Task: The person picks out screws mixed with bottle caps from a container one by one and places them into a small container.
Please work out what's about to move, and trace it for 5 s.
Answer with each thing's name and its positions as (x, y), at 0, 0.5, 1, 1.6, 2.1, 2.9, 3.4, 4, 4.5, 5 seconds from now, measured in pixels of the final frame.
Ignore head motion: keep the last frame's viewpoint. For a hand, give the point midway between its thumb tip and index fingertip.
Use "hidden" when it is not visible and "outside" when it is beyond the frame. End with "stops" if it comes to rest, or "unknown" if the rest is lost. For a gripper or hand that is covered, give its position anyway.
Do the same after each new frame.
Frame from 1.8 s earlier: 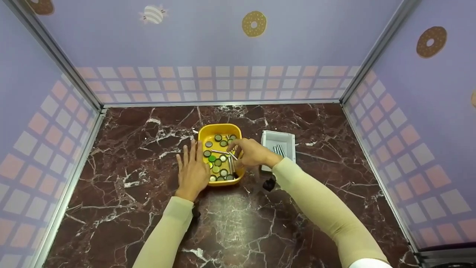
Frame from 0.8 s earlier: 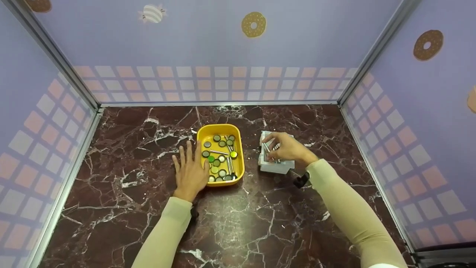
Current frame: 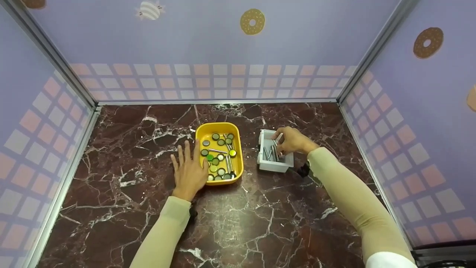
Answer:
right hand: (272, 143) (270, 140) (267, 134) (234, 140) (216, 146) (208, 146) (208, 147) (211, 149) (215, 152) (216, 153)

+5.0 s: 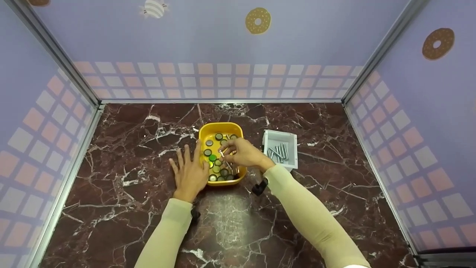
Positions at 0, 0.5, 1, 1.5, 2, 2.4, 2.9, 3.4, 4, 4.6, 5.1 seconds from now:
silver screw: (222, 153) (226, 158) (241, 160) (258, 154) (271, 150) (275, 147) (277, 150) hidden hidden hidden hidden
right hand: (219, 153) (221, 155) (234, 152) (252, 146) (265, 142) (269, 140) (272, 141) (268, 141) (251, 142) (227, 153) (222, 162)

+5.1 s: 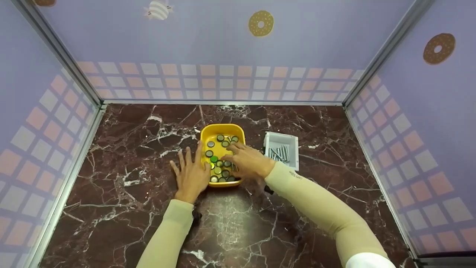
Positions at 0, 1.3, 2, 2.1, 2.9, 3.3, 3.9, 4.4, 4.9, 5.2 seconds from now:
silver screw: hidden hidden hidden hidden (231, 148) (235, 148) (239, 149) (253, 150) (264, 146) (273, 144)
right hand: (224, 163) (227, 155) (222, 151) (223, 150) (225, 149) (228, 148) (235, 149) (248, 147) (259, 142) (267, 140)

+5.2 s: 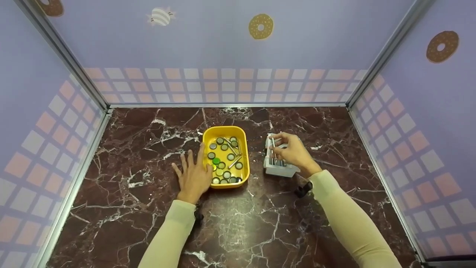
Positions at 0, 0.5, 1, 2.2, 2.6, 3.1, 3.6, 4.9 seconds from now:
right hand: (268, 141) (277, 144) (277, 146) (274, 140) (262, 138) (240, 140) (223, 143) (222, 155)

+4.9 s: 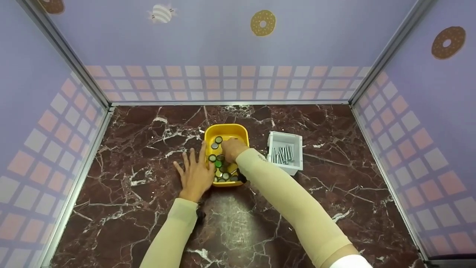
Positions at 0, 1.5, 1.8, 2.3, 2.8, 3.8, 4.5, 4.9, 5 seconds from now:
silver screw: hidden (227, 148) (225, 151) (226, 153) (235, 156) (266, 150) (285, 148) (287, 152) hidden
right hand: (224, 153) (223, 149) (222, 150) (223, 152) (231, 152) (262, 145) (282, 143) stops

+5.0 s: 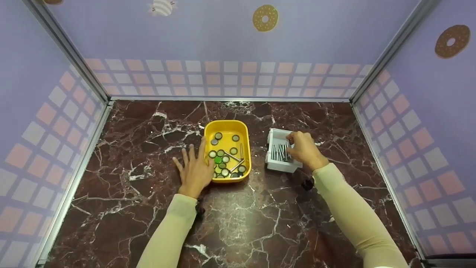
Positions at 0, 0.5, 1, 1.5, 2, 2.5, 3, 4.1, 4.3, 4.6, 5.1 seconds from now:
right hand: (285, 140) (283, 139) (274, 137) (254, 140) (233, 152) (228, 164) (231, 163) (223, 157) (222, 156) (222, 153) (225, 147)

